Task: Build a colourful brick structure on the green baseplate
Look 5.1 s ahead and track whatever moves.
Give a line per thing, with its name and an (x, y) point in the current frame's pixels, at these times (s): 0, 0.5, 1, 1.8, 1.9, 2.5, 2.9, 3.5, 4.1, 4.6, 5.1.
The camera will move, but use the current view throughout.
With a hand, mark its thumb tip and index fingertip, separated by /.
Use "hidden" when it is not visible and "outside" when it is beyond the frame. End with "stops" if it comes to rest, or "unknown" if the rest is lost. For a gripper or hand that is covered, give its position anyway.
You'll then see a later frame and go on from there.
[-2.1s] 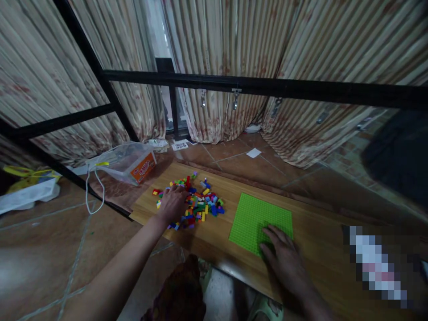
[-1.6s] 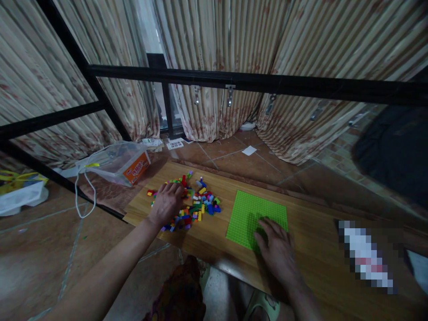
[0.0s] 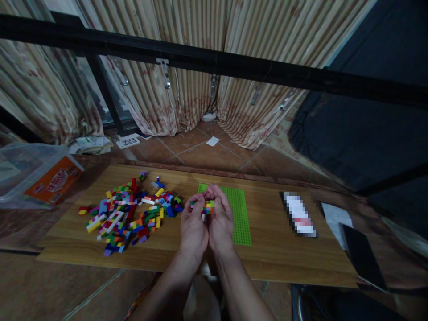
handful of colourful bricks: (207, 209) (207, 210) (196, 206) (208, 212) (206, 211) (212, 214) (214, 215) (210, 215) (205, 211) (165, 211) hidden
left hand: (204, 198)/(201, 198) (203, 198)/(199, 199) (192, 195)/(194, 196) (201, 197)/(203, 197) (203, 198)/(205, 197) (206, 202)/(211, 204) (207, 201)/(212, 202) (206, 200)/(209, 201) (196, 198)/(200, 200) (157, 196)/(162, 195) (127, 192)/(137, 195)
right hand: (218, 196)/(213, 187) (217, 201)/(217, 190) (233, 201)/(227, 199) (218, 204)/(208, 208) (214, 202)/(206, 207) (222, 205)/(210, 208) (223, 201)/(211, 205) (217, 203)/(208, 206) (198, 207)/(198, 206) (166, 202)/(165, 203) unknown

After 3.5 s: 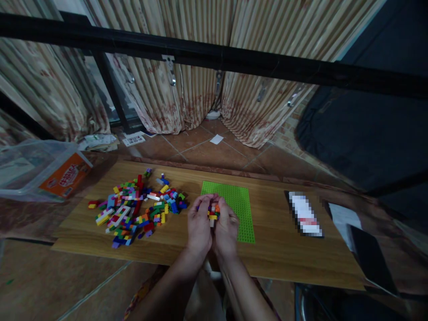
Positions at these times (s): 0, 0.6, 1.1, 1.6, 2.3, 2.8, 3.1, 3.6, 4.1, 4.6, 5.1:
handful of colourful bricks: (213, 212) (209, 208) (170, 207) hidden hidden hidden hidden hidden hidden hidden hidden
small lime green and purple brick piece: (148, 172) (148, 172) (148, 172) (148, 172) (148, 172) (148, 172) (148, 172) (148, 172) (148, 174) (169, 213) hidden
left hand: (210, 197)/(213, 198) (200, 195)/(204, 197) (162, 192)/(167, 192) (133, 188)/(142, 191) (123, 191)/(128, 185) (98, 262)/(91, 252) (117, 253)/(119, 247) (96, 240)/(102, 236) (93, 236)/(101, 229) (170, 217)/(175, 227) (135, 206)/(133, 212)
right hand: (221, 200)/(212, 203) (202, 204)/(202, 203) (171, 198)/(169, 199) unknown

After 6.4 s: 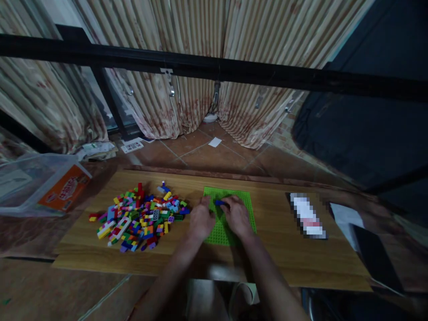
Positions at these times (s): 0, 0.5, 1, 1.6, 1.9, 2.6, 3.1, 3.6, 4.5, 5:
dark blue brick: (219, 202) (214, 203) (218, 204) (218, 203) (216, 205) (216, 207) hidden hidden hidden (216, 213)
left hand: (210, 214)/(209, 197) (211, 217)/(210, 196) (209, 218)/(216, 204) (211, 218)/(214, 202) (210, 219)/(211, 202) (211, 224)/(213, 210) (218, 229)/(217, 212) (222, 231)/(218, 213) unknown
right hand: (223, 205)/(220, 202) (220, 205)/(216, 203) (219, 205)/(216, 201) (222, 207)/(219, 198) (228, 207)/(222, 199) (219, 204)/(217, 206) (222, 211)/(221, 213) (221, 212)/(221, 215) (184, 221)/(181, 217) (170, 224)/(168, 223)

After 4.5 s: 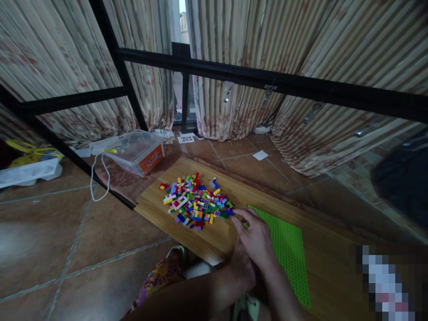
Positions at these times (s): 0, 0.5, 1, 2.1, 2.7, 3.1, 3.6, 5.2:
small lilac brick: hidden (217, 214) (254, 207) (269, 228) (268, 229) (267, 228) (268, 229) hidden
right hand: (235, 219)/(232, 214) (217, 216)/(214, 213) (255, 210)/(251, 206) (269, 227)/(266, 226) (268, 226)/(266, 227) (267, 226)/(268, 231) (269, 226)/(271, 235) (266, 222)/(261, 219)

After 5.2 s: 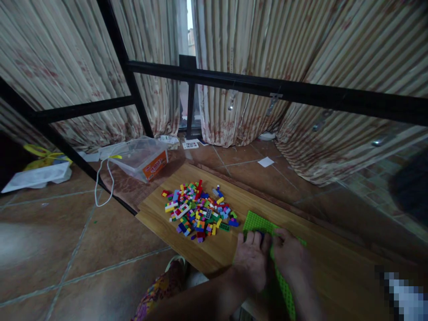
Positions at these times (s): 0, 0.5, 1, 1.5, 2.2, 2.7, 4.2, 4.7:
small grey-blue brick: hidden (208, 214) (255, 218) (280, 242) (275, 239) stops
right hand: (273, 234)/(267, 231) (212, 217)/(201, 212) (256, 221)/(253, 213) (285, 245)/(278, 240) (280, 245)/(276, 236) (278, 243)/(275, 238) (294, 245)/(286, 242) (280, 240)/(279, 241)

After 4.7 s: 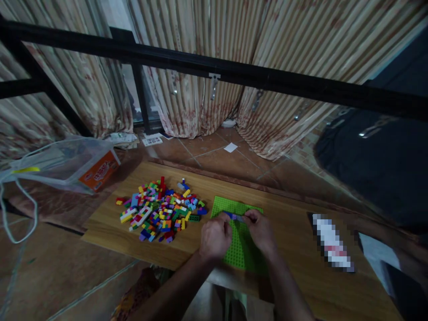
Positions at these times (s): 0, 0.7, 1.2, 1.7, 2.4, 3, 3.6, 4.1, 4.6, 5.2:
dark blue brick: (202, 211) (202, 211) (202, 211) (200, 212) (209, 218) (220, 217) (228, 230) (229, 225) (241, 225) (244, 224)
left hand: (225, 224)/(230, 222) (216, 221)/(224, 218) (197, 203)/(201, 198) (183, 197)/(188, 189) (213, 211)/(214, 214) (200, 207)/(203, 209) (196, 208)/(199, 208) (210, 218)/(211, 222) (212, 217)/(214, 221) (236, 234)/(239, 227)
right hand: (244, 216)/(243, 218) (244, 217)/(245, 220) (214, 217)/(212, 213) (205, 216)/(202, 213) (214, 219)/(210, 215) (222, 221)/(218, 220) (228, 233)/(223, 228) (228, 231)/(229, 222) (241, 230)/(242, 223) (247, 229)/(247, 222)

